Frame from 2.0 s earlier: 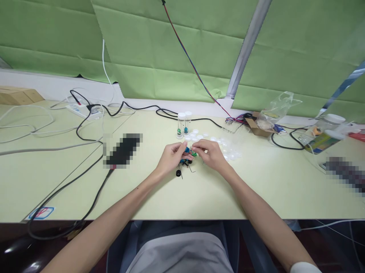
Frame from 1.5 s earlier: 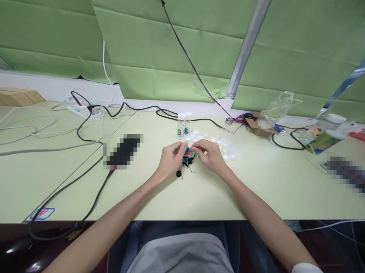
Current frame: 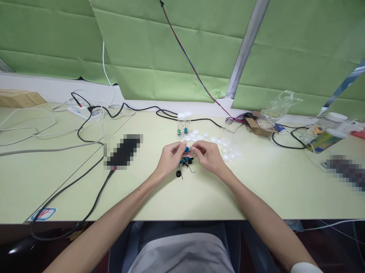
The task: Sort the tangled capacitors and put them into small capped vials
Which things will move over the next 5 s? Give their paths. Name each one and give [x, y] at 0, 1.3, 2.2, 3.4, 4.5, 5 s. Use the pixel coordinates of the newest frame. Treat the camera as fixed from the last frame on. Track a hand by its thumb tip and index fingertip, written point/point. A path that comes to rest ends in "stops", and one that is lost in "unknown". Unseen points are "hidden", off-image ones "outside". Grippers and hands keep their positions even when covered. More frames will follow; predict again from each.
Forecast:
left hand: [190, 143]/[186, 154] [189, 154]/[190, 153] [188, 151]/[191, 151] [191, 154]/[194, 155] [187, 152]/[190, 152] [187, 152]/[190, 152]
right hand: [193, 148]/[192, 153] [192, 144]/[193, 148] [192, 144]/[193, 148] [194, 141]/[193, 140] [192, 140]/[193, 155] [193, 140]/[196, 162]

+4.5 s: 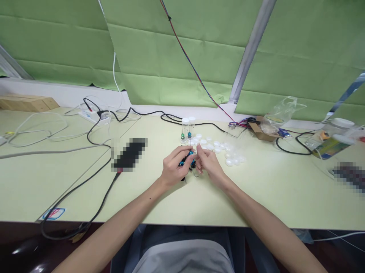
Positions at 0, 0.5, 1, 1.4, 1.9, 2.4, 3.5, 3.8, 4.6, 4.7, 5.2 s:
right hand: [197, 144]/[197, 159] [198, 145]/[200, 166] [197, 145]/[200, 164] [197, 145]/[196, 154] [199, 145]/[198, 153] [200, 145]/[194, 149] [201, 143]/[198, 153] [200, 145]/[197, 144] [199, 145]/[199, 150] [198, 144]/[199, 153] [196, 148]/[195, 160]

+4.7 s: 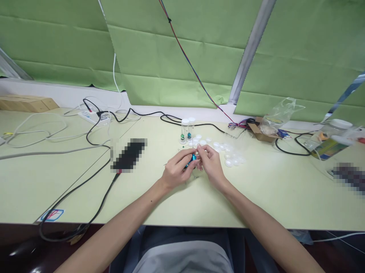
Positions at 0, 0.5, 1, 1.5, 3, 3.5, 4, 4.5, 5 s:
blue capacitor with wire leads: [194, 158] [191, 154] [190, 152] [190, 152] [192, 154] [198, 162] [196, 160] [193, 156] [188, 151]
left hand: [194, 161]/[198, 159] [191, 158]/[195, 156] [190, 155]/[192, 154] [191, 155]/[193, 154] [193, 157]/[195, 157] [199, 166]/[201, 164] [197, 164]/[201, 161] [193, 159]/[197, 157] [189, 154]/[192, 152]
right hand: [198, 145]/[199, 154] [196, 149]/[195, 161] [195, 150]/[195, 163] [195, 150]/[198, 163] [199, 147]/[199, 154] [204, 142]/[205, 154] [200, 144]/[202, 150] [199, 146]/[198, 155] [197, 147]/[197, 161]

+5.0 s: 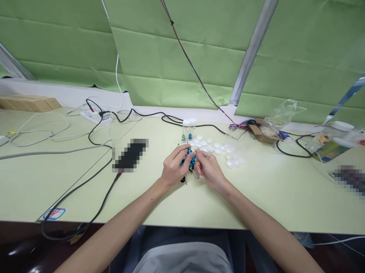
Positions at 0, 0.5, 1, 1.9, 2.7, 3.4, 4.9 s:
blue capacitor with wire leads: [189, 152] [191, 153] [191, 153] [195, 157] [199, 163] [197, 160] [193, 155]
left hand: [190, 155]/[193, 153] [193, 155]/[194, 156] [193, 155]/[195, 157] [196, 160]/[199, 162] [200, 167]/[203, 166] [198, 163]/[202, 161] [195, 158]/[197, 158]
right hand: [198, 147]/[198, 161] [197, 149]/[198, 152] [198, 147]/[200, 156] [199, 148]/[203, 156] [202, 144]/[205, 155] [200, 146]/[203, 152] [196, 149]/[200, 162]

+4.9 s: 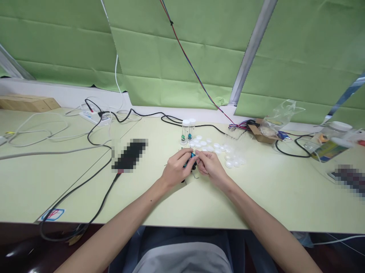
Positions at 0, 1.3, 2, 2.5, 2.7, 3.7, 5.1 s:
blue capacitor with wire leads: [193, 155] [193, 155] [197, 160] [199, 162] [199, 161] [198, 160] [198, 156]
left hand: [194, 158]/[196, 158] [194, 157]/[197, 157] [198, 164]/[200, 166] [200, 165]/[201, 167] [199, 165]/[201, 167] [198, 163]/[202, 164] [202, 159]/[199, 157]
right hand: [195, 149]/[200, 162] [199, 146]/[199, 155] [202, 143]/[202, 155] [200, 144]/[202, 156] [200, 146]/[201, 154] [198, 150]/[201, 152] [203, 145]/[204, 145]

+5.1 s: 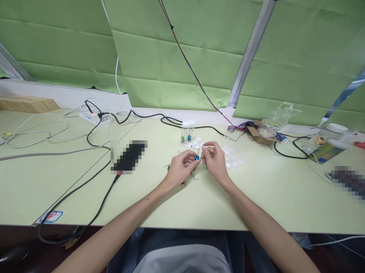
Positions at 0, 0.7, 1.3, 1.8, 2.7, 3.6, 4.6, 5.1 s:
blue capacitor with wire leads: [197, 158] [197, 160] [197, 160] [197, 159] [187, 152] [189, 155] hidden hidden
blue capacitor with wire leads: hidden hidden hidden hidden [207, 167] [193, 161] [195, 151] [194, 155]
left hand: [202, 161]/[198, 158] [200, 163]/[200, 161] [200, 163]/[200, 161] [199, 163]/[200, 161] [190, 154]/[189, 151] [194, 157]/[190, 156] [191, 152]/[188, 155] [194, 153]/[187, 150]
right hand: [203, 147]/[204, 147] [201, 149]/[201, 149] [201, 148]/[203, 148] [201, 148]/[202, 149] [205, 148]/[203, 147] [195, 157]/[191, 158] [196, 154]/[193, 155] [194, 156]/[191, 155]

